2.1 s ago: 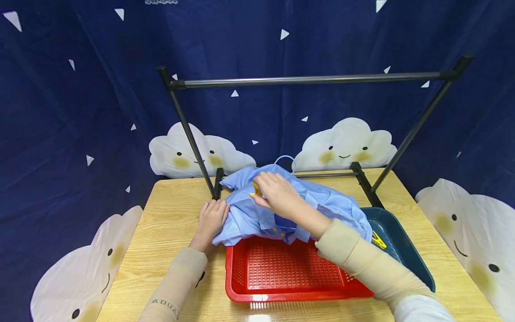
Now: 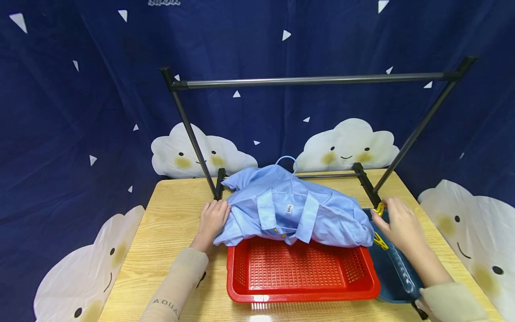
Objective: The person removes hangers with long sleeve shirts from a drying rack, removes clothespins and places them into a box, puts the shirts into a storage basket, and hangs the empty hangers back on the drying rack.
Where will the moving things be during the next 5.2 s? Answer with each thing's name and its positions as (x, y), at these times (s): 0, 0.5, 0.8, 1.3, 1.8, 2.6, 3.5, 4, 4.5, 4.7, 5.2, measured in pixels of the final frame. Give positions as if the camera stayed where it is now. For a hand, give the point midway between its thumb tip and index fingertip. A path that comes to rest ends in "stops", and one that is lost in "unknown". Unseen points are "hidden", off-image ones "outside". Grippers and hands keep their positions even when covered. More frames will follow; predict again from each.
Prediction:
yellow clothespin: (380, 209) (389, 224) (388, 232) (383, 241) (378, 246) hidden hidden hidden (375, 259) stops
right hand: (380, 208) (388, 222) (387, 232) (381, 242) (378, 243) (373, 248) (373, 249) (378, 248) (385, 220) (372, 206) (331, 203)

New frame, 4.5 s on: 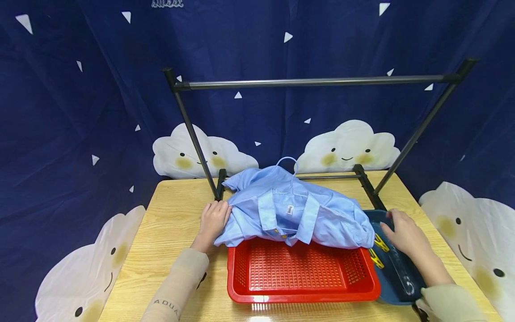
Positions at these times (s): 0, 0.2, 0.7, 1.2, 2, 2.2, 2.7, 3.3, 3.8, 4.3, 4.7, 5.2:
left hand: (230, 207) (230, 207) (230, 207) (230, 207) (250, 193) (258, 193) (267, 198) (277, 196) stops
right hand: (385, 221) (373, 208) (331, 204) (324, 208) (324, 209) (324, 209) (323, 209) (322, 208) (322, 208) (319, 203) (310, 198) (314, 202)

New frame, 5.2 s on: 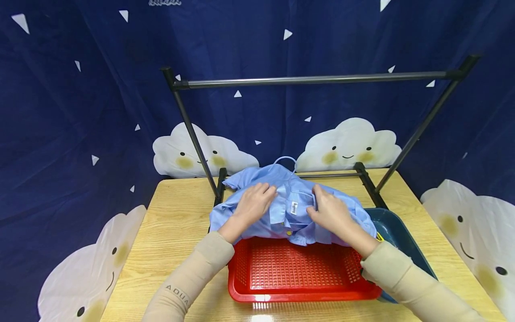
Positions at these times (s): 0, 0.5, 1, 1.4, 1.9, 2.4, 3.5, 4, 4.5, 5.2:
light blue long sleeve shirt: (293, 207) (293, 207) (293, 206) (293, 206) (292, 205) (289, 203) (286, 199) (285, 199) (288, 202) (290, 206)
light blue wire hanger: (294, 171) (293, 171) (292, 171) (291, 171) (290, 170) (279, 169) (260, 174) (258, 172) (260, 173) (263, 173)
left hand: (277, 192) (275, 192) (274, 192) (273, 191) (272, 190) (268, 187) (260, 180) (257, 180) (261, 179) (262, 180)
right hand: (314, 201) (325, 199) (333, 200) (339, 201) (344, 203) (347, 205) (350, 201) unknown

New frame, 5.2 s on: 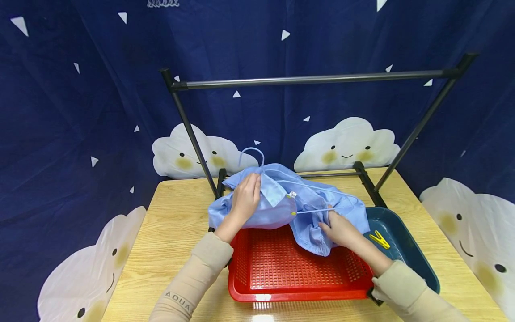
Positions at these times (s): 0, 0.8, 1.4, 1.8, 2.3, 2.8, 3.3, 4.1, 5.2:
light blue wire hanger: (262, 173) (266, 174) (270, 176) (271, 177) (274, 179) (278, 180) (282, 180) (314, 170) (341, 161)
left hand: (262, 180) (264, 182) (266, 182) (267, 183) (269, 185) (275, 190) (274, 189) (266, 185) (254, 180)
right hand: (325, 221) (325, 229) (313, 203) (311, 198) (313, 199) (320, 199) (330, 193) (366, 180) (394, 176)

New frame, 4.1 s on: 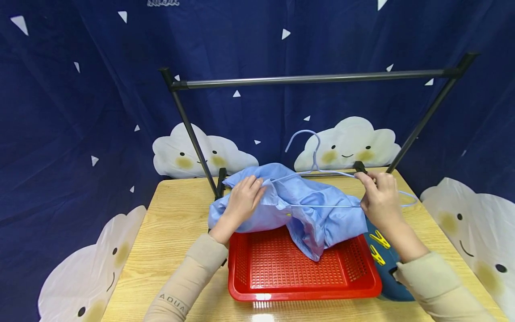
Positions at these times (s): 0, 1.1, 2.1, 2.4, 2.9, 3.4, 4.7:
light blue wire hanger: (315, 170) (341, 161) (367, 146) (370, 146) (373, 144) (369, 146) (363, 145)
left hand: (267, 185) (254, 180) (259, 179) (285, 184) (316, 205) (321, 226) (316, 229)
right hand: (366, 180) (394, 175) (417, 170) (419, 169) (421, 168) (415, 169) (410, 169)

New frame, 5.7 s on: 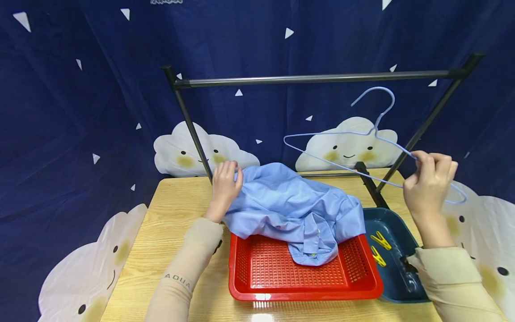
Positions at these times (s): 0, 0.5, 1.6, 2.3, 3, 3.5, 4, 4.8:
light blue wire hanger: (374, 134) (378, 128) (398, 102) (400, 110) (397, 113) stops
left hand: (241, 167) (211, 163) (207, 160) stops
right hand: (423, 158) (427, 150) (440, 132) (436, 141) (426, 146) (420, 148) (419, 145) (415, 142)

